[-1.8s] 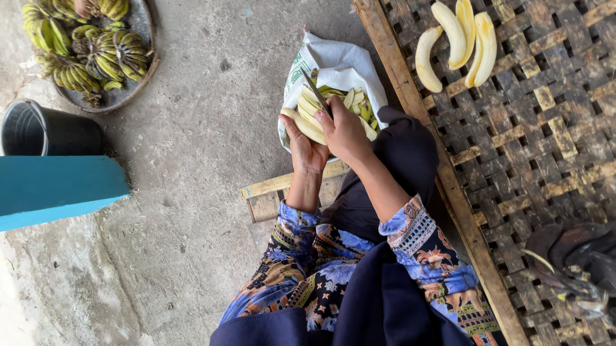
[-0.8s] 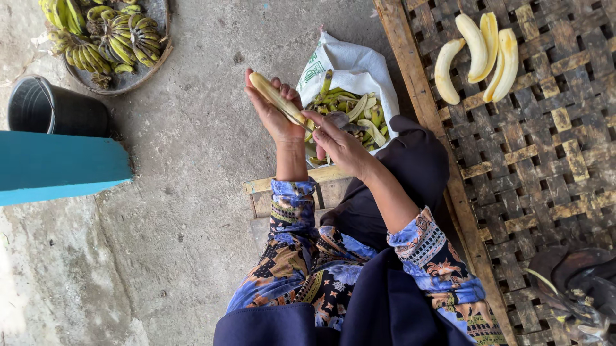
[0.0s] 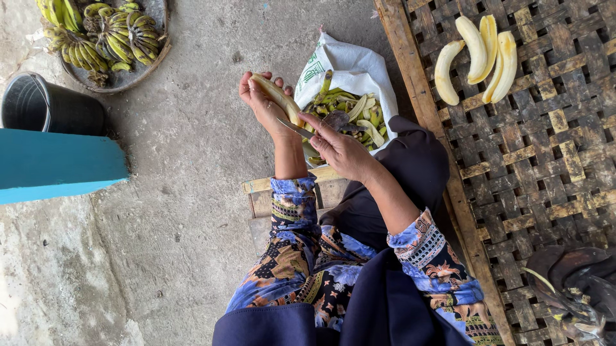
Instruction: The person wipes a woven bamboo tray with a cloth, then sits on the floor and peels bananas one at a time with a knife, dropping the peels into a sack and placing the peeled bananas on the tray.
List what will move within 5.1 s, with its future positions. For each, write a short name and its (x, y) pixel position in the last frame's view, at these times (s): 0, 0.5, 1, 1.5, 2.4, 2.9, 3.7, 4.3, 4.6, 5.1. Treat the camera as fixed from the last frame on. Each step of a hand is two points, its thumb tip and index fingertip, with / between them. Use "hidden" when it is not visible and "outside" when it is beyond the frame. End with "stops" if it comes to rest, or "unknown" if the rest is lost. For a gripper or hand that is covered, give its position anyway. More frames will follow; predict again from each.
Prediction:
knife: (306, 134) (306, 133) (309, 132) (314, 131) (317, 109) (516, 70) outside outside outside outside
banana: (278, 97) (278, 99) (295, 110) (304, 127) (304, 137) (360, 86) (494, 68) stops
left hand: (248, 82)/(247, 74) (244, 87)/(250, 73) (265, 90)/(273, 78) (282, 97)/(295, 92) (296, 102)/(314, 93) (378, 33)/(393, 40) (555, 103)/(576, 79) (571, 329)/(588, 326) (578, 329)/(584, 329) (563, 338)/(579, 323)
right hand: (311, 140)/(301, 113) (312, 139)/(302, 113) (312, 139)/(306, 111) (315, 140)/(310, 112) (320, 122)/(320, 98) (499, 91)/(526, 57) outside outside outside outside

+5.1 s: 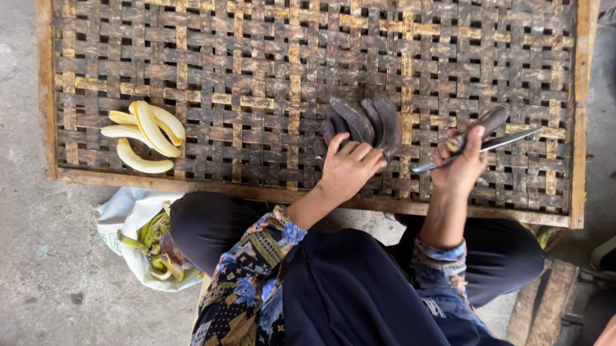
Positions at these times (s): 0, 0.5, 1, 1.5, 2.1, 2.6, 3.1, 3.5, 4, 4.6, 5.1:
knife: (481, 148) (290, 131) (107, 276) (118, 272) (119, 259) (130, 265) (132, 257) (120, 254) (120, 257) (113, 288) (117, 251)
banana: (478, 130) (265, 159) (91, 292) (114, 283) (123, 280) (104, 292) (53, 344) outside (108, 285) (108, 288) (107, 301)
left hand: (387, 165)/(378, 151) (260, 148)/(269, 133) (122, 265)/(84, 269) (142, 260)/(105, 265) (143, 254)/(115, 260) (128, 274)/(104, 283) outside outside (87, 294)/(90, 259) (102, 290)/(92, 267) (96, 290)/(82, 283)
right hand: (482, 125)/(467, 123) (271, 155)/(267, 124) (117, 281)/(81, 260) (122, 278)/(107, 257) (122, 261)/(128, 242) (100, 268)/(118, 267) (128, 255)/(143, 257) (120, 256)/(138, 258) (107, 275)/(123, 260) (119, 289)/(112, 279) (112, 265)/(119, 259)

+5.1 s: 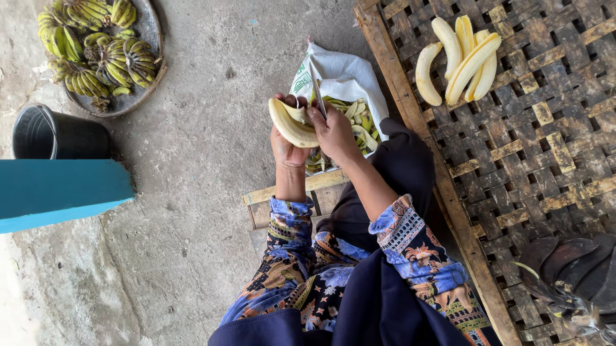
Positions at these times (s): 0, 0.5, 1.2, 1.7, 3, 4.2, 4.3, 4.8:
knife: (321, 104) (335, 100) (352, 95) (294, 132) (295, 134) (435, 65) (528, 87) outside
banana: (288, 128) (297, 118) (291, 125) (270, 112) (285, 123) (355, 89) (379, 79) (455, 70)
left hand: (279, 106)/(281, 93) (308, 122)/(286, 91) (265, 113)/(285, 96) (236, 97)/(244, 88) (251, 104)/(266, 97) (353, 48)/(363, 49) (388, 36)/(391, 37) (479, 49)/(488, 17)
right hand: (309, 109)/(311, 109) (320, 102)/(317, 108) (339, 92)/(336, 97) (296, 136)/(289, 122) (299, 137)/(293, 114) (425, 78)/(461, 48) (517, 109)/(555, 75) outside

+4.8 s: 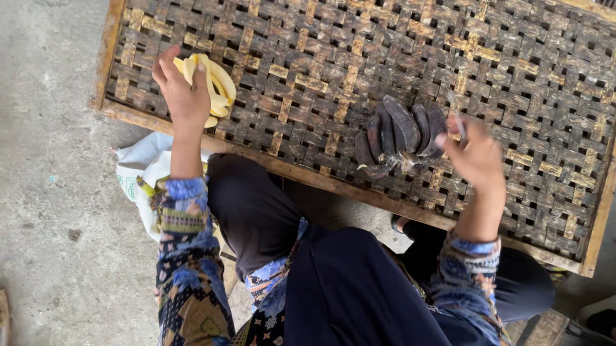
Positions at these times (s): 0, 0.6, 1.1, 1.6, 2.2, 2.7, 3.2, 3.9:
knife: (459, 123) (452, 140) (479, 160) (503, 162) (148, 186) (123, 205) (135, 207) (165, 199)
banana: (205, 91) (192, 89) stops
banana: (436, 129) (435, 136) (461, 155) (478, 154) (136, 189) (126, 205) (142, 209) (127, 234)
left hand: (201, 68)/(178, 48) (418, 183)/(412, 150) (408, 159)/(407, 155) (418, 152)/(423, 138) (143, 189)/(109, 180) (134, 205)/(105, 204) (148, 208)/(120, 202) (125, 240)/(99, 242)
right hand: (441, 136)/(453, 123) (435, 142)/(450, 115) (437, 159)/(460, 148) (486, 169)/(476, 138) (159, 182)/(129, 158) (129, 209)/(106, 189) (134, 211)/(123, 191) (144, 184)/(159, 189)

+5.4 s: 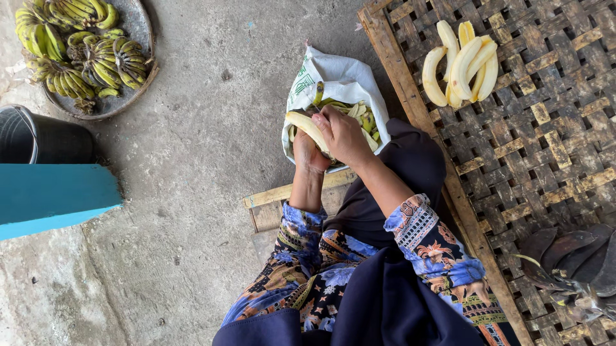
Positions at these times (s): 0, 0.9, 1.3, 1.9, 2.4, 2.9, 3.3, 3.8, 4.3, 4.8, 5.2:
knife: hidden (358, 92) (346, 100) (325, 119) (308, 134) (324, 115) (320, 131) (329, 121) (307, 136) stops
banana: (308, 129) (305, 133) (288, 131) (299, 123) (290, 125) (292, 129) (288, 126) (299, 119) (284, 111) (281, 108) (291, 113)
left hand: (303, 114)/(317, 106) (294, 123)/(288, 99) (268, 116)/(282, 109) (283, 109)/(295, 94) (265, 109)/(275, 93) (264, 113)/(273, 103) (265, 111)/(267, 101) (268, 106)/(277, 94) (252, 97)/(256, 88) (249, 98)/(255, 88) (259, 100)/(269, 91)
right hand: (316, 116)/(323, 121) (343, 97)/(344, 102) (333, 103)/(337, 94) (303, 157)/(301, 146) (305, 151)/(304, 132) (323, 123)/(325, 117) (310, 142)/(314, 136) (325, 129)/(324, 120) (312, 137)/(309, 118) stops

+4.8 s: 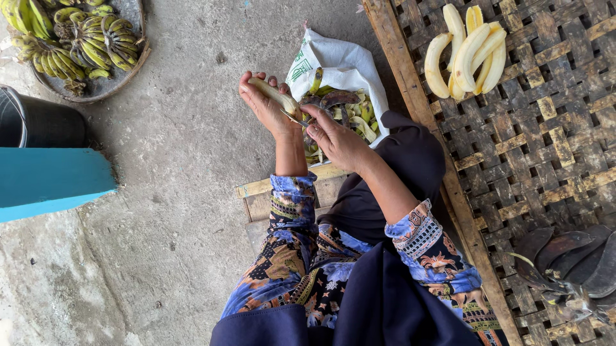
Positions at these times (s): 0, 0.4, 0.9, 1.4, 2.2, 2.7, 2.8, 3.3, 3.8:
knife: (302, 123) (303, 125) (302, 122) (301, 120) (308, 120) (317, 113) (318, 112) (327, 102) (514, 55)
banana: (275, 95) (286, 101) (282, 100) (279, 101) (299, 107) (303, 123) (303, 124) (306, 124) (326, 89)
left hand: (241, 84)/(247, 73) (252, 87)/(262, 77) (246, 90)/(256, 80) (242, 92)/(251, 82) (272, 82)/(284, 77) (290, 86)/(302, 87) (292, 87)/(303, 87) (292, 89)/(307, 86) (332, 36)/(350, 49)
right hand: (310, 127)/(304, 106) (310, 127)/(304, 103) (312, 126)/(304, 101) (312, 125)/(303, 102) (311, 129)/(306, 102) (316, 124)/(314, 95) (318, 121)/(315, 94) (325, 114)/(314, 89) (477, 81)/(521, 52)

